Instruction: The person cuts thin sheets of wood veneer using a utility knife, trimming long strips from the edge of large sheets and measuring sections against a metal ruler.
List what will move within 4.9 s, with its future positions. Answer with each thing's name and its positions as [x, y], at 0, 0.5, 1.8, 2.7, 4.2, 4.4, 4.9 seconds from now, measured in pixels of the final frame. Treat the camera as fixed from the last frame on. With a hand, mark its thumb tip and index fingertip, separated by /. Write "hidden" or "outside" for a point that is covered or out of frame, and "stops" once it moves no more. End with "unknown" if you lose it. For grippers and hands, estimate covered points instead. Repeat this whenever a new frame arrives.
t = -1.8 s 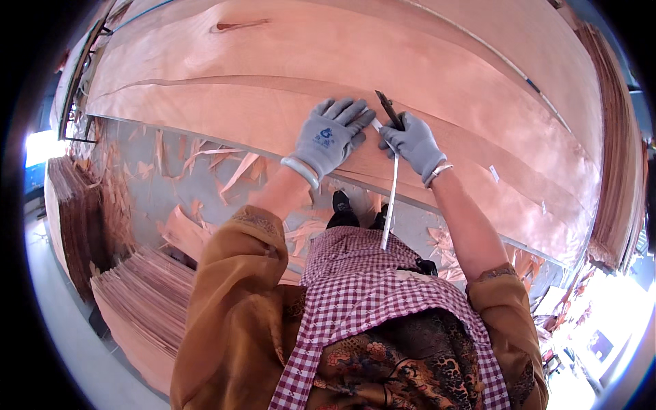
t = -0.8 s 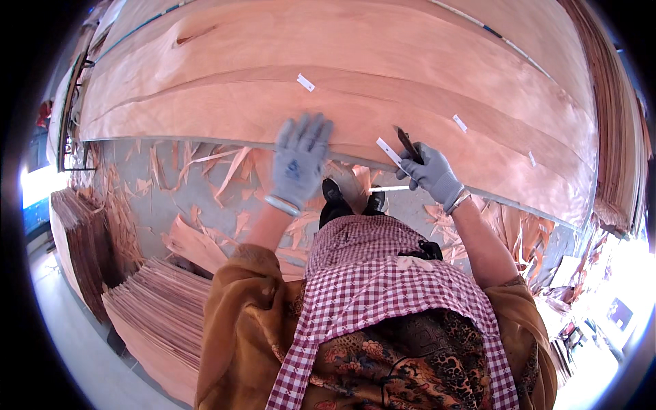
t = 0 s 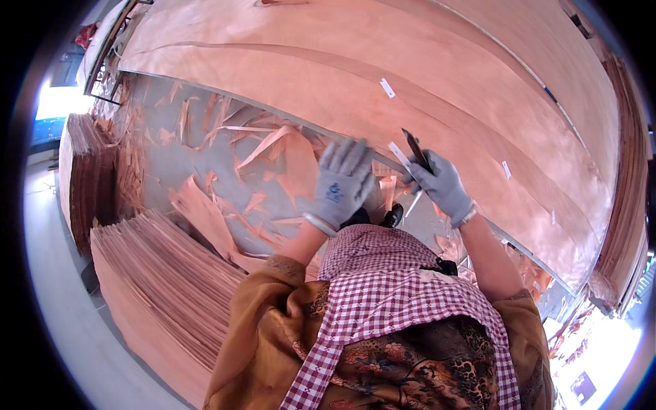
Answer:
black utility knife: [416, 151] [392, 134] [341, 79] [316, 65] [240, 88] stops
long white tape strip: [401, 158] [377, 142] [328, 88] [313, 113] [233, 91] stops
left hand: [372, 177]/[372, 153] [346, 166]/[347, 142] [287, 105]/[288, 78] [290, 87]/[301, 67] [212, 8]/[213, 3] [214, 6]/[215, 2] [229, 2]/outside
right hand: [411, 167]/[410, 168] [388, 148]/[386, 149] [332, 93]/[334, 96] [307, 77]/[316, 82] [230, 94]/[235, 98] stops

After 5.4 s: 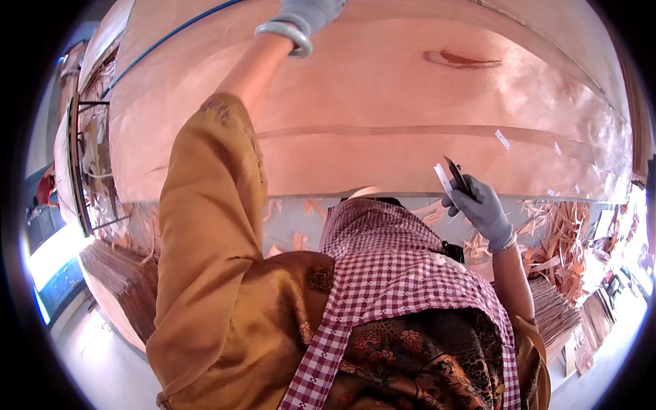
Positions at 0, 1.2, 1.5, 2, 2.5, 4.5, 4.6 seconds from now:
black utility knife: [458, 177] [381, 163] [379, 170] [381, 200] [411, 149] [348, 154] [345, 157]
long white tape strip: [444, 180] [370, 177] [370, 184] [417, 231] [397, 165] [332, 167] [328, 170]
left hand: [351, 2]/outside [363, 209]/[360, 189] [362, 209]/[357, 189] [370, 204]/[368, 185] [274, 156]/[268, 139] [329, 172]/[335, 149] [329, 172]/[335, 149]
right hand: [453, 193]/[449, 191] [385, 180]/[384, 180] [385, 185]/[386, 184] [385, 203]/[390, 203] [410, 168]/[405, 164] [338, 170]/[345, 176] [335, 173]/[341, 178]

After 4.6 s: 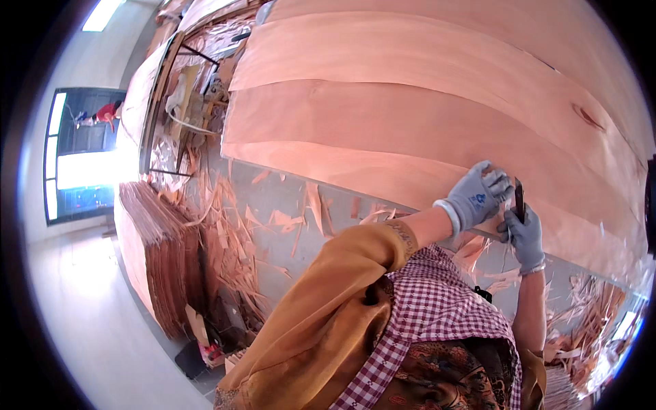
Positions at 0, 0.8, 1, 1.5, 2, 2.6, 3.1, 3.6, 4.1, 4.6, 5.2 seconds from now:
black utility knife: [520, 201] [377, 144] [387, 149] [354, 159] [259, 140] [258, 150] [253, 163] [259, 168] [301, 148] [283, 165] [443, 155]
long white tape strip: [508, 206] [356, 151] [368, 162] [332, 173] [242, 147] [238, 146] stops
short white tape strip: hidden [221, 141] [221, 141] [221, 141] [221, 141] [230, 140] [238, 139] [225, 160] hidden hidden [412, 144]
left hand: [497, 207]/[510, 191] [339, 177]/[343, 154] [360, 175]/[368, 154] [339, 171]/[349, 152] [240, 161]/[239, 149] [243, 168]/[250, 152] [243, 146]/[244, 144] [241, 169]/[245, 168] [271, 153]/[274, 141] [276, 170]/[283, 155] [276, 174]/[284, 156]
right hand: [508, 211]/[508, 216] [370, 156]/[379, 158] [375, 161]/[387, 165] [346, 174]/[350, 175] [253, 151]/[259, 152] [253, 158]/[261, 161] [247, 175]/[251, 175] [248, 175]/[252, 171] [291, 155]/[297, 155] [277, 169]/[287, 171] [422, 159]/[427, 160]

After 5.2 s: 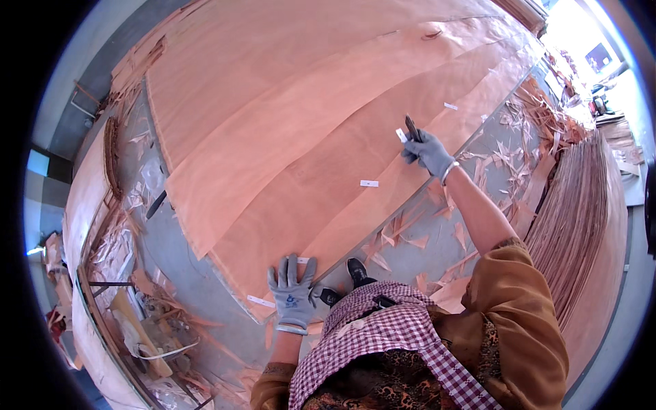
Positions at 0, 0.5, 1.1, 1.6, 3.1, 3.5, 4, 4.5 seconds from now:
left hand: [320, 284]/[313, 261] [320, 284]/[312, 261] [353, 216]/[356, 197] [398, 155]/[399, 142] stops
right hand: [405, 145]/[407, 144] [406, 135]/[410, 143] [406, 142]/[413, 147] [422, 146]/[424, 150] [415, 150]/[423, 147] [412, 147]/[420, 147] [407, 151]/[414, 148] [419, 150]/[425, 147]

